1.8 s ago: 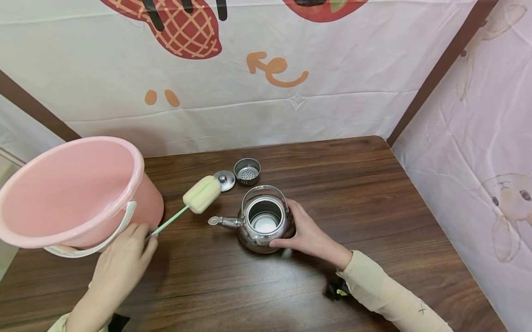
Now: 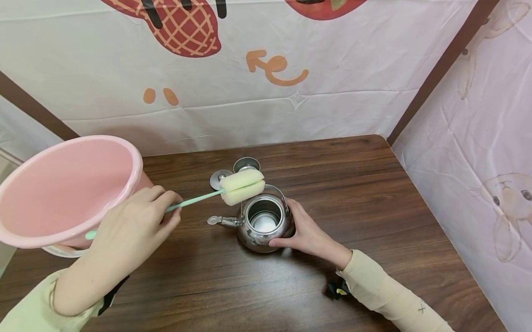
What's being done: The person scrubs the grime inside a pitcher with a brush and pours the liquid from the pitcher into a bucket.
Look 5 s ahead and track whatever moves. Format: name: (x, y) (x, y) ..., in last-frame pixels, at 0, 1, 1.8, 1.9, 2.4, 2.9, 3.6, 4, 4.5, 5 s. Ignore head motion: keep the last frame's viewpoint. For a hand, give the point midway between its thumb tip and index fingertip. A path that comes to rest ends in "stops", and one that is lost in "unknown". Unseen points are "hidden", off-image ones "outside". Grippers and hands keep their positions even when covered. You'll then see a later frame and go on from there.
yellow sponge brush with green handle: (231, 190) (242, 205) (250, 208) (250, 209) (254, 213) (253, 213) (255, 215) (257, 215) (261, 217) (265, 217)
left hand: (165, 207) (175, 214) (187, 213) (188, 214) (189, 218) (194, 216) (198, 216) (205, 214) (217, 213) (225, 209)

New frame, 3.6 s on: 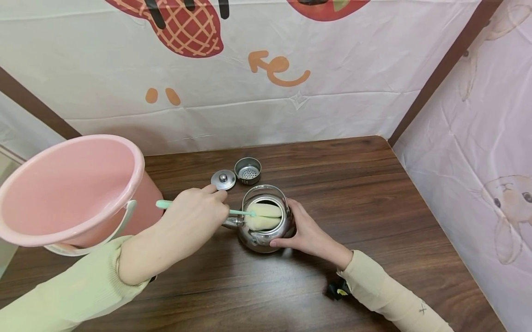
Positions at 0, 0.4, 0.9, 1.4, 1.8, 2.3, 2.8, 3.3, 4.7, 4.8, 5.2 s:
left hand: (199, 216) (207, 213) (218, 212) (227, 208) (228, 205) (225, 201) (224, 203) (222, 204) (226, 211) (227, 210) (232, 207)

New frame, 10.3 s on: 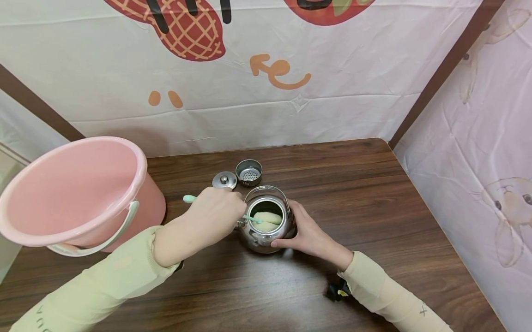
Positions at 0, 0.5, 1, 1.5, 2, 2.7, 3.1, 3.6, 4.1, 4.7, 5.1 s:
yellow sponge brush with green handle: (261, 220) (260, 219) (260, 219) (263, 219) (266, 218) (267, 213) (265, 210) (261, 212) (261, 214) (263, 211) (265, 210)
left hand: (220, 215) (218, 211) (220, 211) (225, 211) (229, 209) (230, 202) (228, 202) (225, 205) (226, 210) (230, 206) (231, 207)

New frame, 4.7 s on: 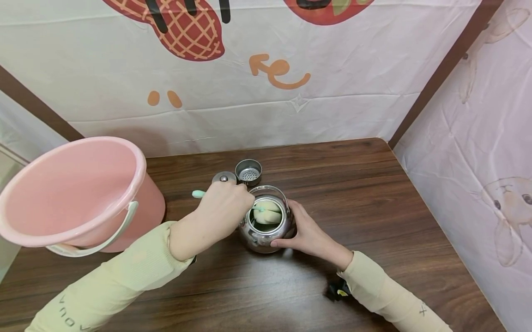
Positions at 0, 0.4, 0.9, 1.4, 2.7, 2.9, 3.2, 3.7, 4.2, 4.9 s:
left hand: (229, 206) (230, 207) (230, 210) (226, 210) (213, 207) (213, 207) (219, 208) (223, 206) (222, 202) (219, 206)

